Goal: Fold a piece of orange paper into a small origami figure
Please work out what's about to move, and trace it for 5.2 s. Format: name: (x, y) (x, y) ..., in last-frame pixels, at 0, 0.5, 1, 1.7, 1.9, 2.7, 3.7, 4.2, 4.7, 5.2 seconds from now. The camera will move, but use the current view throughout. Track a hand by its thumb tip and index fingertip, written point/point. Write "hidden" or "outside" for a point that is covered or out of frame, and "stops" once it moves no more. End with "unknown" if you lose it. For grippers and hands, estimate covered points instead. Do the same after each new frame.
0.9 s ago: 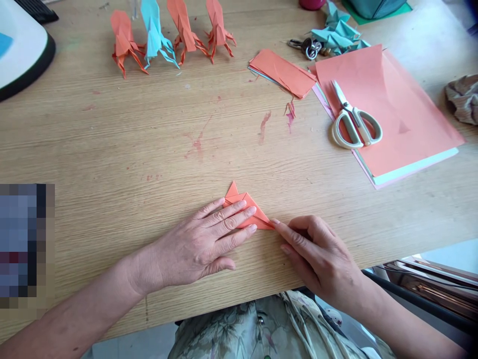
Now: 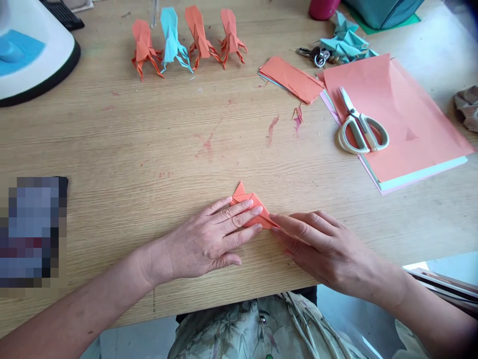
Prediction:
partly folded orange origami paper: (251, 208) (250, 212) (254, 210) (250, 208) (250, 208) (250, 209) (251, 208) (266, 217) (266, 215) (221, 185)
left hand: (242, 259)/(263, 228) (244, 228)/(254, 203) (255, 222)/(266, 178) (237, 218)/(248, 177) (236, 215)/(247, 178) (234, 213)/(249, 181) (241, 219)/(241, 178) (252, 221)/(253, 206) (253, 215)/(251, 181) (228, 189)/(223, 189)
right hand: (292, 250)/(277, 244) (293, 248)/(273, 239) (296, 248)/(273, 238) (278, 249)/(260, 232) (274, 251)/(257, 229) (287, 250)/(265, 231) (291, 253)/(271, 234) (299, 229)/(288, 211) (272, 215)/(281, 214) (221, 185)/(238, 188)

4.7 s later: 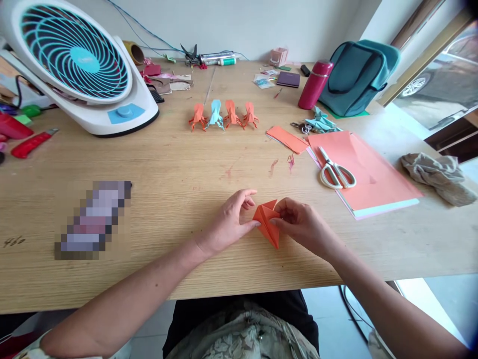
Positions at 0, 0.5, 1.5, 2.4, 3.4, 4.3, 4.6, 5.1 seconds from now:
partly folded orange origami paper: (267, 220) (240, 193) (243, 201) (244, 202) (243, 197) (242, 184) (240, 185) (245, 200)
left hand: (257, 222)/(258, 196) (245, 194)/(240, 197) (244, 197)/(256, 202) (243, 200)/(241, 207) (242, 197)/(241, 198) (228, 184)/(221, 171) (229, 185)/(222, 172) (236, 197)/(235, 178)
right hand: (271, 220)/(278, 221) (242, 190)/(249, 197) (253, 195)/(255, 199) (250, 199)/(252, 200) (255, 202)/(249, 203) (264, 201)/(252, 192) (263, 202)/(251, 190) (255, 191)/(251, 193)

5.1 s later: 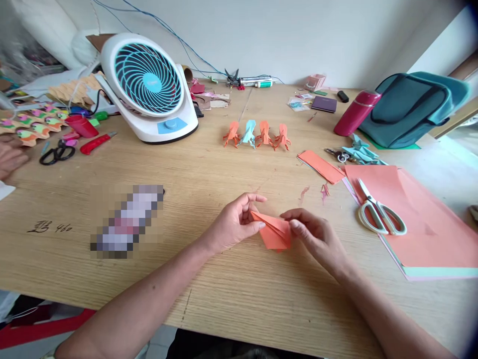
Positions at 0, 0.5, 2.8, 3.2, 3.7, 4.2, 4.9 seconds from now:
partly folded orange origami paper: (275, 230) (272, 242) (259, 233) (271, 228) (265, 231) (265, 250) (271, 257)
left hand: (267, 225)/(267, 203) (270, 220)/(264, 229) (257, 205)/(250, 213) (259, 205)/(265, 214) (265, 225)/(269, 228) (270, 243)/(273, 242) (261, 262)/(275, 258)
right hand: (288, 223)/(281, 223) (276, 233)/(282, 249) unknown

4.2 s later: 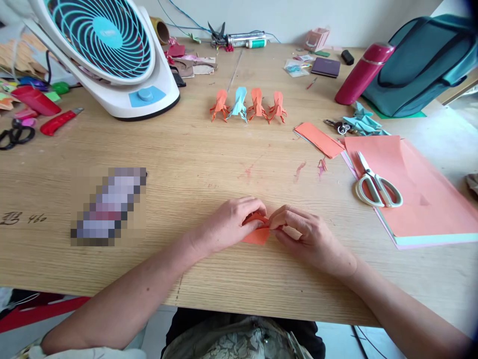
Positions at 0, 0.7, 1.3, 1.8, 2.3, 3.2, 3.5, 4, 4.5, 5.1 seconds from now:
partly folded orange origami paper: (257, 229) (263, 235) (266, 233) stops
left hand: (262, 222)/(265, 220) (253, 241)/(268, 236) (259, 241)/(268, 240) (260, 233)/(262, 239) (259, 230)/(263, 235) (259, 229)/(261, 238) (257, 228)/(260, 236) (255, 228)/(259, 233) (249, 243)/(265, 232) (250, 241)/(270, 236)
right hand: (276, 229)/(272, 234) (282, 250)/(270, 246) (284, 247)/(275, 248) (281, 240)/(277, 245) (280, 233)/(282, 242) (279, 231)/(283, 238) (280, 231)/(282, 238) (278, 231)/(280, 234) (279, 231)/(280, 235) (285, 229)/(281, 233)

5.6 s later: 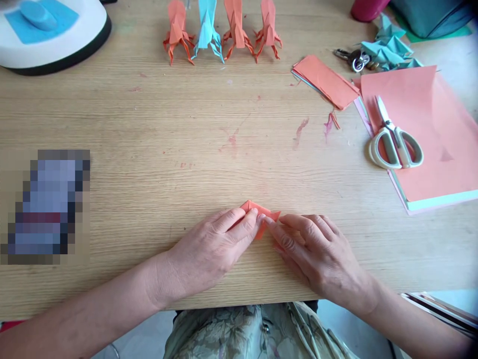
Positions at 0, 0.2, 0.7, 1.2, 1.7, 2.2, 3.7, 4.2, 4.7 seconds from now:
partly folded orange origami paper: (256, 215) (256, 214) (254, 213) (249, 213) (249, 214) (249, 214) (271, 167) (276, 173) (279, 182)
left hand: (240, 237)/(264, 220) (242, 243)/(265, 220) (255, 245)/(264, 218) (262, 249)/(269, 219) (257, 250)/(265, 221) (249, 249)/(270, 220) (294, 161)/(272, 160) (288, 161)/(266, 161) (273, 154)/(286, 154)
right hand: (284, 243)/(269, 225) (278, 242)/(269, 223) (280, 245)/(268, 231) (268, 249)/(265, 228) (265, 252)/(270, 220) (272, 248)/(272, 217) (275, 173)/(266, 176) (277, 176)/(270, 181) (279, 181)/(273, 192)

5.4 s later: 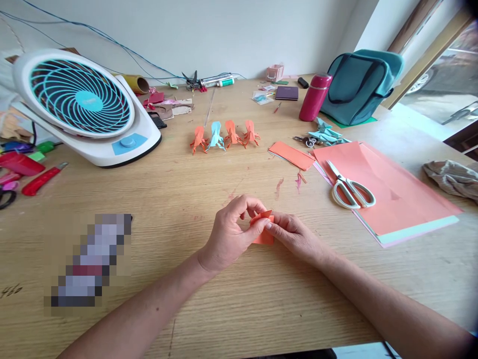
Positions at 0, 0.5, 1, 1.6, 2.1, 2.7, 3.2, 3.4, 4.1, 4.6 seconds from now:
right hand: (263, 224)/(255, 234) (263, 223)/(250, 231) (263, 225)/(251, 232) (263, 226)/(254, 233) (266, 218)/(257, 228) (266, 216)/(262, 231) (269, 215)/(256, 224) (268, 215)/(255, 225) (262, 235)/(264, 235) (265, 231)/(265, 239)

